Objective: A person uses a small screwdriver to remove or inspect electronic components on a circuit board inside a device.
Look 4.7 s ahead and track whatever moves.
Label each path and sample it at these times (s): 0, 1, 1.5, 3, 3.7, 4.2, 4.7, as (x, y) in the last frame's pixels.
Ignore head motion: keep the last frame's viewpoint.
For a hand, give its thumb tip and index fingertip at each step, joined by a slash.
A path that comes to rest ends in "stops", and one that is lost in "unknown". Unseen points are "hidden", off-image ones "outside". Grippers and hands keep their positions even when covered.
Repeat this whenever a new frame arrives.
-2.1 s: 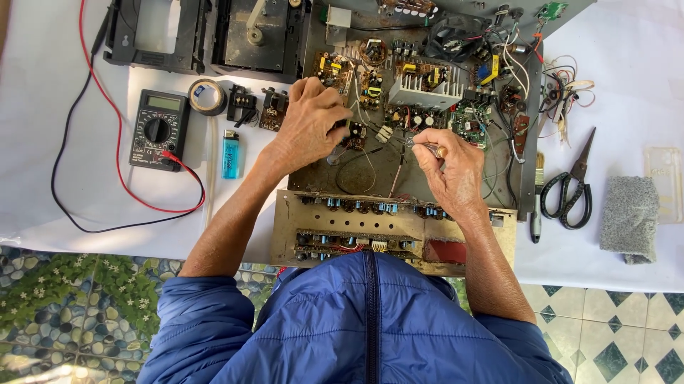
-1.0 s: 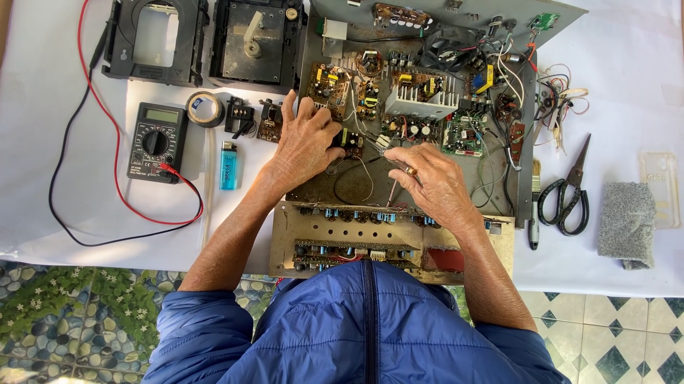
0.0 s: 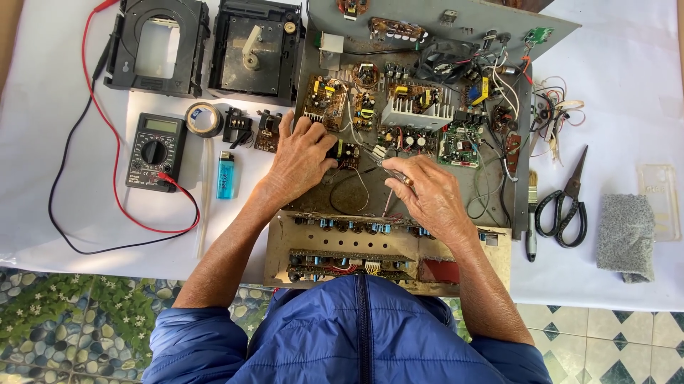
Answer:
small screwdriver with clear handle and gold cap: (392, 172) (362, 82) (370, 85) (369, 92) stops
left hand: (335, 163)/(330, 142) (325, 144)/(321, 121) (324, 149)/(322, 123) (316, 143)/(319, 125) (310, 140)/(311, 120) (315, 143)/(316, 121) (315, 144)/(315, 121)
right hand: (389, 180)/(385, 163) (354, 86)/(358, 80) (361, 82)/(365, 84) (359, 92)/(361, 90) (357, 94)/(359, 90) stops

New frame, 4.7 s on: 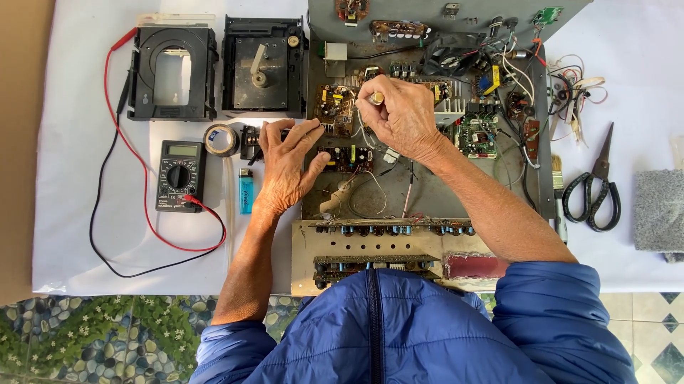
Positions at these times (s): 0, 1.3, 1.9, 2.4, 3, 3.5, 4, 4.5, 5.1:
small screwdriver with clear handle and gold cap: (373, 98) (370, 102) (370, 102) (372, 100) (371, 100) (387, 95) (383, 113) stops
right hand: (360, 97)/(364, 99) (358, 102)/(362, 103) (355, 104)/(362, 103) (356, 100)/(363, 102) (357, 98)/(365, 100) (377, 98)/(374, 94) (376, 113)/(375, 102) stops

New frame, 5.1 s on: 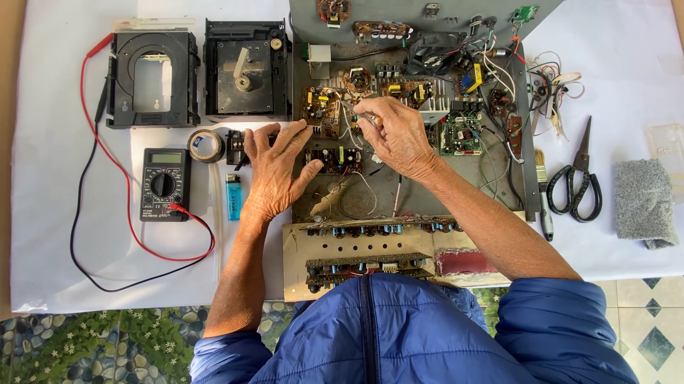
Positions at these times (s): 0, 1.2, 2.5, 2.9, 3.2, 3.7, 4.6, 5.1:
small screwdriver with clear handle and gold cap: (368, 116) (356, 78) (356, 87) (348, 96) stops
right hand: (359, 116)/(358, 107) (348, 74)/(351, 79) (343, 89)/(352, 88) (337, 97)/(345, 92) (342, 98)/(348, 95) (343, 92)/(348, 88) (340, 99)/(345, 97) (344, 99)/(348, 94)

